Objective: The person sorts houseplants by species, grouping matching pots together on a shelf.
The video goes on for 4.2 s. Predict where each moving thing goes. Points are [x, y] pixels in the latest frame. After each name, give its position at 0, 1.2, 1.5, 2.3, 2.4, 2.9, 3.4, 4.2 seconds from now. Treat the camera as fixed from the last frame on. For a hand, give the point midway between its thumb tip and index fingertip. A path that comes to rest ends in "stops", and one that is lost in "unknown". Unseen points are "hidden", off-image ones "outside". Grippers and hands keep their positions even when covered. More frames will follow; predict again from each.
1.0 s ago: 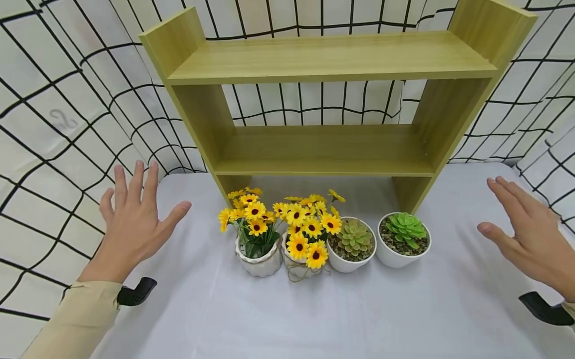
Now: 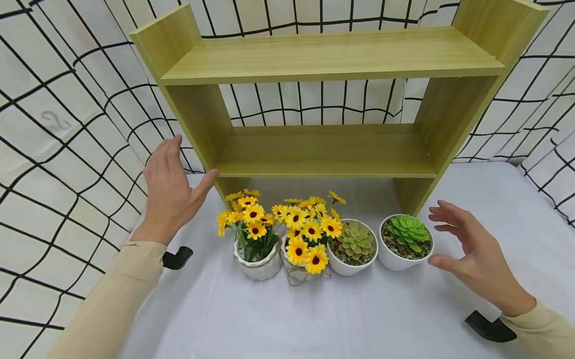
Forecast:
bright green succulent in white pot: [404, 242] [405, 243] [404, 242] [404, 242] [406, 239] [421, 220] [436, 183] [433, 57]
right hand: [418, 233] [395, 242] [393, 244] [392, 245] [395, 243] [408, 224] [418, 187] [406, 73]

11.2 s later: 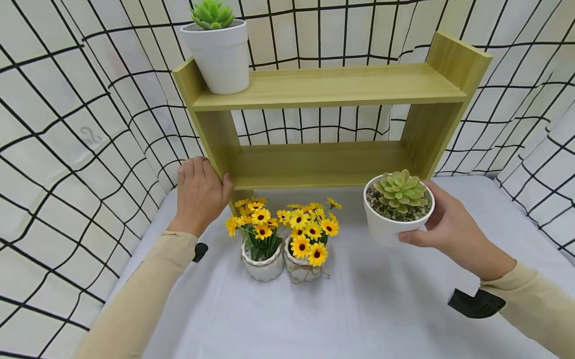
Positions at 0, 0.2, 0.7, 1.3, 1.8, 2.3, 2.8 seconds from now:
olive green succulent in white pot: [398, 207] [406, 191] [437, 120] [429, 44] [400, 38] stops
right hand: [385, 210] [394, 194] [420, 128] [416, 56] [392, 43] [389, 48] [386, 45]

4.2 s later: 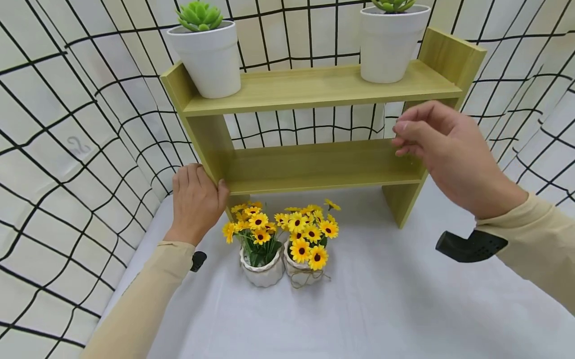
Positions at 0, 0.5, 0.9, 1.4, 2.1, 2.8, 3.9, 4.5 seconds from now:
right hand: [386, 130] [352, 204] [335, 233] [323, 244] [304, 252] [303, 254] [307, 254] [307, 257]

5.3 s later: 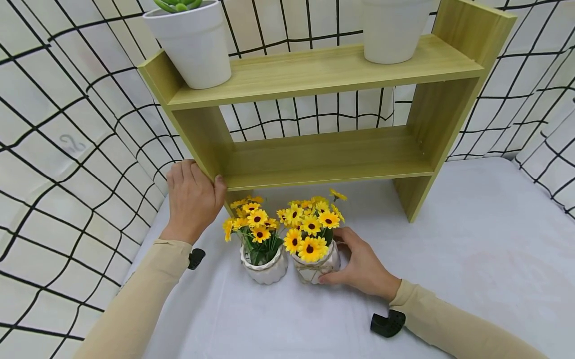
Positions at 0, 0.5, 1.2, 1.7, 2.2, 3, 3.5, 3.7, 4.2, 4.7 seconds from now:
sunflowers in twine-tied pot: [313, 238] [315, 240] [318, 229] [321, 197] [308, 159] [299, 147] [289, 141] [285, 140] [282, 140] [256, 140]
right hand: [310, 254] [310, 256] [314, 245] [315, 216] [301, 181] [291, 169] [284, 163] [280, 162] [284, 159] [260, 158]

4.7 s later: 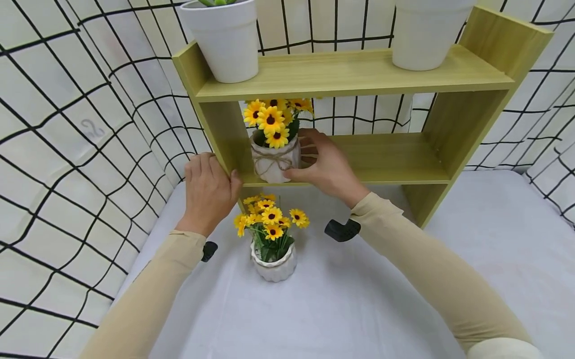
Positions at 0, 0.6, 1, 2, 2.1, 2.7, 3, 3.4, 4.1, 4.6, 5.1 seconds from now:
sunflowers in twine-tied pot: [275, 138] [254, 137] stops
sunflowers in white scalloped pot: [271, 239] [271, 239] [271, 239] [271, 239] [271, 239] [271, 239] [271, 239] [270, 239] [280, 238] [298, 230] [325, 194]
right hand: [278, 155] [258, 150] [273, 162] [305, 235] [302, 239] [284, 254] [274, 251] [271, 250] [282, 250] [302, 241] [329, 214]

